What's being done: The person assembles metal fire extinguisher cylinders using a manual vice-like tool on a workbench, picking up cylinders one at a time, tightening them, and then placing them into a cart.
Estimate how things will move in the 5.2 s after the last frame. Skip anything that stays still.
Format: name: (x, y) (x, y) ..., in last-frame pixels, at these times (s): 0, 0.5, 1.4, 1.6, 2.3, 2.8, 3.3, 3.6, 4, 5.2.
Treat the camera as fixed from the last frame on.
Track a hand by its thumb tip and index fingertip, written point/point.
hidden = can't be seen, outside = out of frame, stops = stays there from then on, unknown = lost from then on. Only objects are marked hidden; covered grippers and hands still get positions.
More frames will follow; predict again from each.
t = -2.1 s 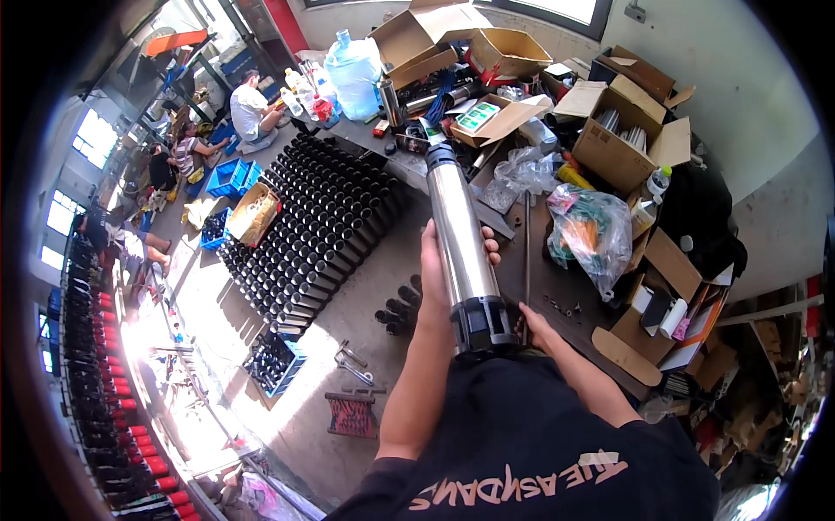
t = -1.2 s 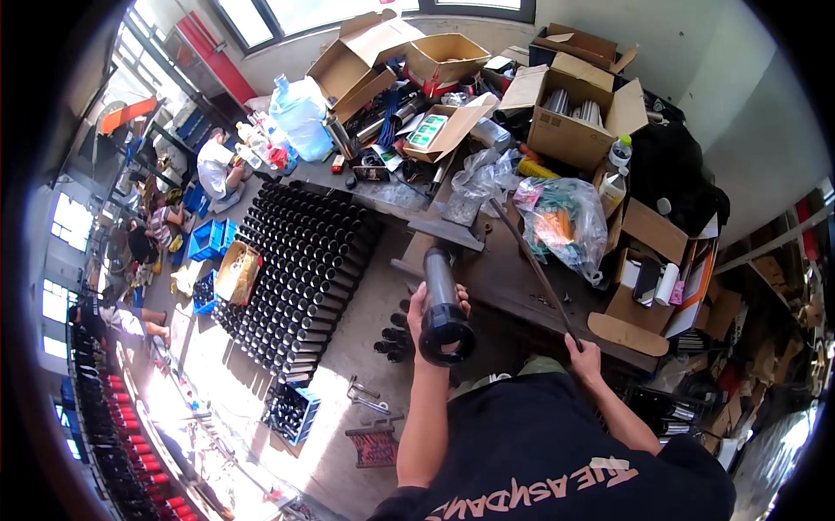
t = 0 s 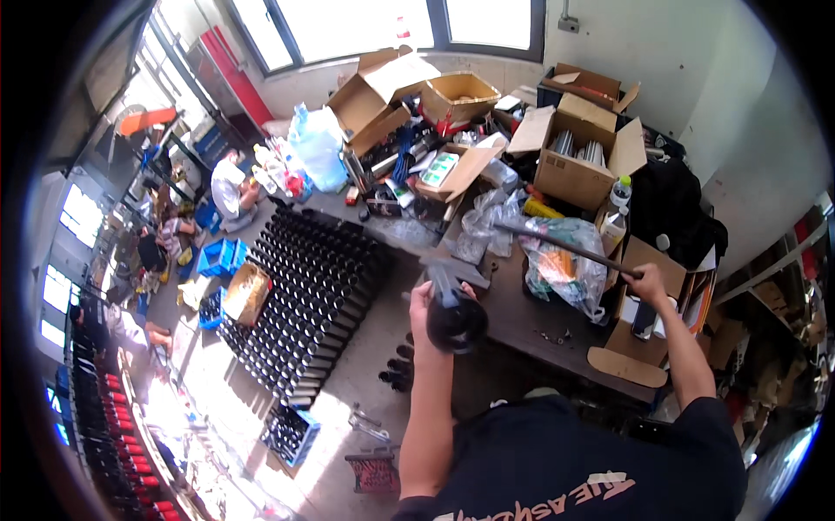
steel cylinder with black end caps: (447, 297) (421, 278) (445, 301) (424, 297) (593, 386) outside (646, 512) hidden hidden hidden
long metal rod: (571, 249) (517, 294) (509, 310) (509, 310) (509, 310) (509, 310) (509, 310) (509, 310) hidden (541, 311)
steel cylinder with black end caps: hidden hidden hidden hidden hidden hidden hidden hidden (402, 388) (399, 268)
left hand: (428, 279)/(448, 272) (413, 311)/(458, 282) (420, 299)/(465, 305) (392, 294)/(445, 273) (566, 387)/(571, 383) (588, 414)/(582, 418) (474, 433)/(470, 431) (422, 425)/(416, 425) (418, 394)/(405, 394) (390, 253)/(382, 243)
right hand: (620, 276)/(631, 280) (519, 347)/(525, 357) (554, 369)/(552, 375) (556, 387)/(555, 391) (547, 436)/(544, 421) (618, 519)/outside (629, 506)/(628, 511) (615, 441)/(612, 439) (539, 380)/(548, 376) (570, 373)/(578, 384)

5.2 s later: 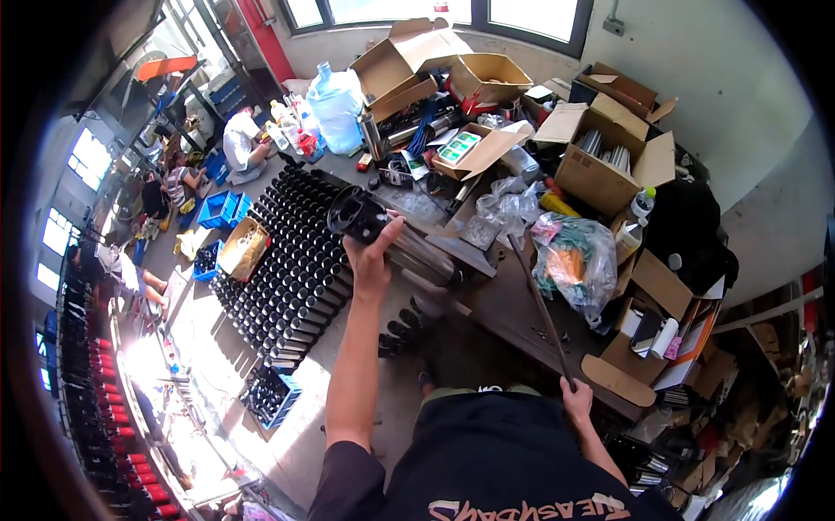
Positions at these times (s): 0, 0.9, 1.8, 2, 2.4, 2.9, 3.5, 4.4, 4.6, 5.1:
long metal rod: (544, 310) (528, 314) (594, 204) (546, 182) (410, 247) (401, 245) (398, 178) (468, 211) (475, 204) (448, 243)
steel cylinder with black end caps: (404, 245) (450, 245) (457, 263) (449, 259) (439, 242) (430, 239) stops
left hand: (397, 227)/(389, 215) (473, 228)/(441, 220) (493, 237)/(468, 224) (483, 234)/(448, 222) (456, 238)/(455, 203) (368, 348)/(359, 349) (314, 210)/(296, 214) (392, 153)/(381, 145) (396, 140)/(387, 135) (415, 234)/(425, 225)
right hand: (563, 379)/(569, 390) (568, 407)/(573, 414) (534, 148)/(540, 153) (626, 270)/(634, 288) (417, 370)/(417, 390) (443, 141)/(440, 121) (515, 176)/(521, 170) (556, 276)/(569, 281) (537, 295)/(554, 292) (503, 308)/(506, 307)

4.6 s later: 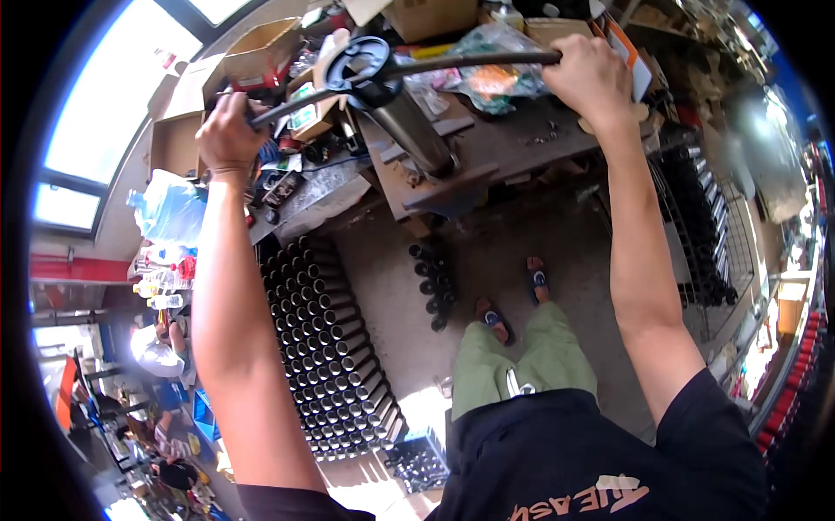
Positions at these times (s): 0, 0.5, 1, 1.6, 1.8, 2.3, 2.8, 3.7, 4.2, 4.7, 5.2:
long metal rod: (398, 70) (441, 84) (609, 89) (505, 146) (511, 172) (512, 159) stops
steel cylinder with black end caps: (404, 120) (404, 120) (392, 157) (505, 180) (496, 176) (508, 142) (488, 174) (499, 184) (704, 189) (723, 242) hidden
left hand: (259, 104)/(246, 109) (386, 137)/(390, 110) (405, 196)/(367, 159) (466, 183)/(527, 182) (448, 178)/(519, 171) (466, 158)/(554, 126) (443, 189)/(502, 149) (461, 179)/(520, 171) (682, 169)/(669, 168) (514, 340)/(511, 346) (486, 331)/(479, 342)
right hand: (551, 62)/(555, 53) (545, 95)/(543, 94) (651, 156)/(660, 165) (545, 203)/(550, 200) (559, 221)/(568, 215) (608, 267)/(616, 264) (600, 264)/(604, 264) (616, 257)/(615, 260) (705, 225)/(693, 225) (713, 252)/(719, 258) (653, 238)/(654, 233)

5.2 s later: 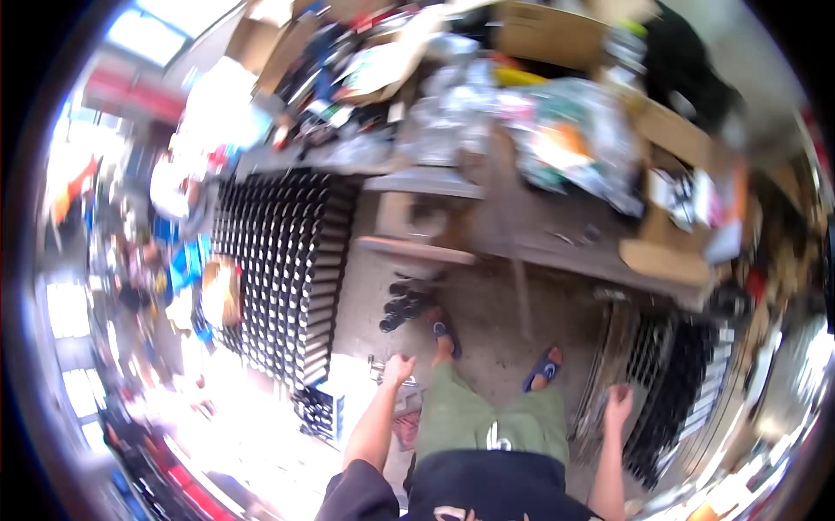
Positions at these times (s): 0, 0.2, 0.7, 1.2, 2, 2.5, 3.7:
long metal rod: (514, 247) (519, 246) (533, 242) (548, 239) (562, 278) (502, 181) (430, 30)
steel cylinder with black end caps: (393, 322) (393, 322) (362, 361) (253, 325) (365, 190) (351, 186) hidden
left hand: (415, 360)/(405, 364) (409, 338)/(394, 335) (372, 383)/(382, 390) (279, 336)/(232, 289) (395, 183)/(365, 143) (367, 152)/(347, 114) (308, 197)/(318, 216)
right hand: (616, 387)/(623, 383) (557, 331)/(570, 319) (563, 303)/(568, 311) (575, 315)/(582, 323) (589, 368)/(595, 379) (648, 293)/(675, 256) outside

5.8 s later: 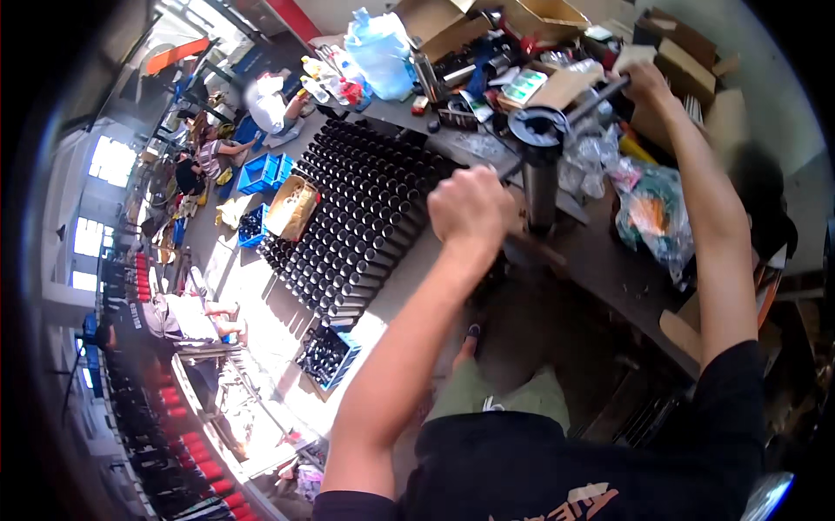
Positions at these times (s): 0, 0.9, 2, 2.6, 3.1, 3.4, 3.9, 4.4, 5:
long metal rod: (555, 130) (596, 151) (692, 314) (611, 259) (600, 269) stops
steel cylinder with black end caps: (540, 180) (540, 180) (509, 180) (538, 267) (540, 235) (561, 236) (553, 209) (539, 218) (564, 243)
left hand: (480, 174)/(461, 187) (504, 103)/(487, 100) (482, 194)/(500, 152) (510, 243)/(559, 286) (514, 208)/(560, 257) (518, 219)/(584, 266) (498, 206)/(581, 226) (508, 195)/(556, 232) (546, 219)/(578, 265)
right hand: (607, 76)/(615, 74) (710, 251)/(720, 248) (704, 401)/(698, 417) (586, 320)/(580, 330) (589, 358)/(587, 364) (578, 393)/(583, 399) (575, 369)/(574, 374) (568, 406)/(570, 412) (552, 352)/(557, 340)

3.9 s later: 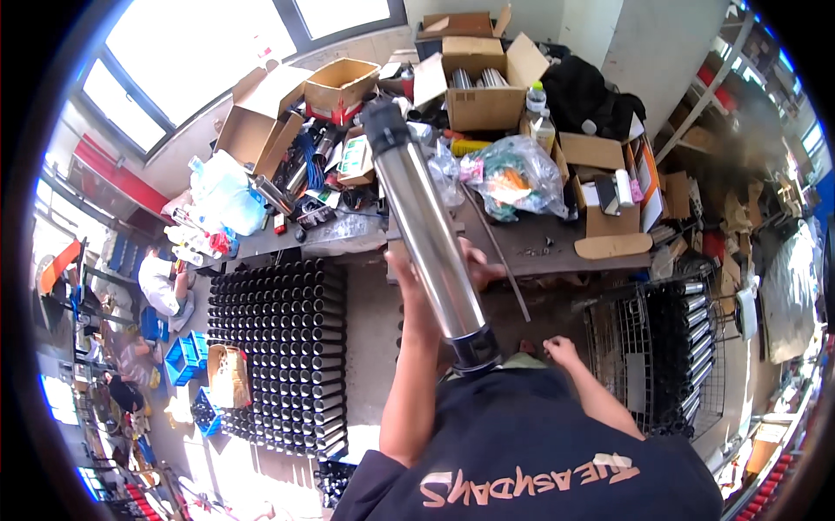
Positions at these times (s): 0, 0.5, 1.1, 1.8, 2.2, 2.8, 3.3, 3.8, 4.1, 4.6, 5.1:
long metal rod: (500, 251) (500, 251) (500, 251) (500, 251) (500, 251) hidden hidden (529, 275) (534, 272) (533, 278) (525, 265)
steel cylinder with black end caps: (427, 234) (423, 250) (453, 255) (694, 420) (708, 387) hidden hidden hidden hidden hidden hidden
steel cylinder with black end caps: hidden hidden hidden hidden hidden (417, 360) (423, 361) (419, 432) (370, 316) (397, 212) (402, 220)
left hand: (386, 260)/(455, 232) (389, 249)/(443, 251) (429, 247)/(476, 262) (531, 355)/(519, 357) (462, 372)/(455, 384) (430, 357)/(406, 362) (427, 354)/(425, 368) (434, 440)/(410, 434) (411, 314)/(376, 294) (393, 169)/(384, 167) (422, 195)/(388, 202)
right hand: (545, 343)/(547, 347) (564, 372)/(570, 376) (511, 341)/(508, 330) (670, 424)/(663, 431) (674, 395)/(676, 402) (537, 304)/(545, 292) (542, 295)/(544, 294) (566, 327)/(570, 333) (565, 325)/(576, 337) (560, 351)/(566, 365) (572, 349)/(581, 362)

